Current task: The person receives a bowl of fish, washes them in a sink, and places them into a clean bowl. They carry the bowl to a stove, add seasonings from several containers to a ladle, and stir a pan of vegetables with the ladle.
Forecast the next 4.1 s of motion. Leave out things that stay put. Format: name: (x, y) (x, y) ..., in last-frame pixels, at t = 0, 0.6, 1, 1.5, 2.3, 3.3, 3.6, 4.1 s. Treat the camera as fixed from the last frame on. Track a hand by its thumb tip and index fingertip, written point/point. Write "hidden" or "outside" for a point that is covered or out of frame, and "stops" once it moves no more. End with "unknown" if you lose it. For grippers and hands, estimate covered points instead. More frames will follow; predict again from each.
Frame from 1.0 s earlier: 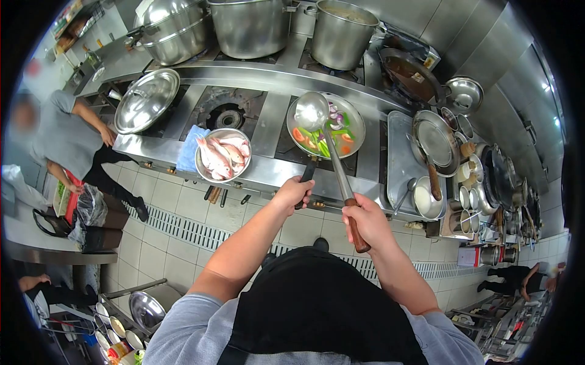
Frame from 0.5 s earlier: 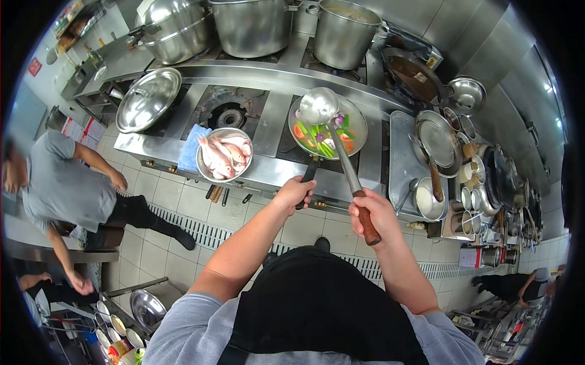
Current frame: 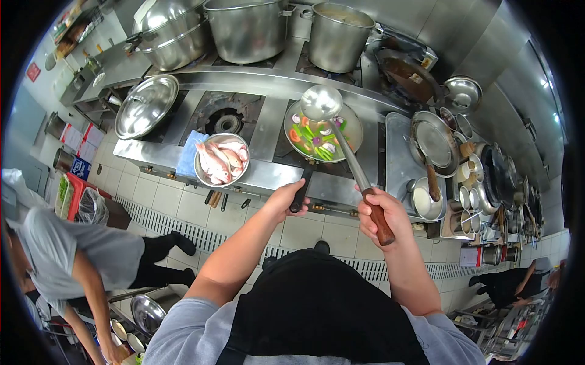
long steel ladle with wooden handle: (345, 146) (333, 149) (270, 172) (241, 224) (242, 256) (356, 140) (362, 143) (355, 170)
left hand: (302, 179)/(305, 188) (253, 245)/(255, 246) (220, 267)/(214, 264) (205, 265)/(187, 238) (253, 341)/(252, 342) (225, 298)/(222, 298) (228, 276)/(224, 274) (231, 308)/(230, 305)
right hand: (371, 193)/(360, 187) (392, 216)/(370, 202) (375, 238)/(343, 226) (343, 263)/(317, 253) (278, 266)/(273, 259) (390, 227)/(389, 197) (380, 195)/(383, 175) (385, 199)/(372, 197)

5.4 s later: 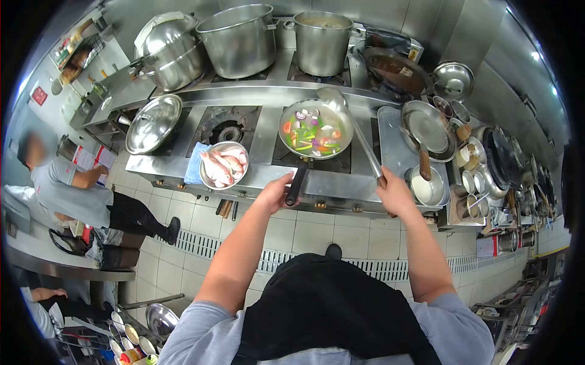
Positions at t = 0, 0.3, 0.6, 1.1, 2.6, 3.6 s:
long steel ladle with wooden handle: (360, 137) (351, 162) (353, 158) (355, 130) (376, 142) (374, 150)
left hand: (289, 170)/(295, 179) (312, 179)/(309, 182) (311, 179)/(310, 182) (263, 229)/(261, 229) (236, 296)/(234, 296) (256, 314)/(253, 312)
right hand: (381, 185)/(383, 168) (365, 195)/(365, 193) (377, 180)/(368, 179) (385, 180)/(382, 178) (371, 190)/(377, 170) (335, 179)/(334, 166)

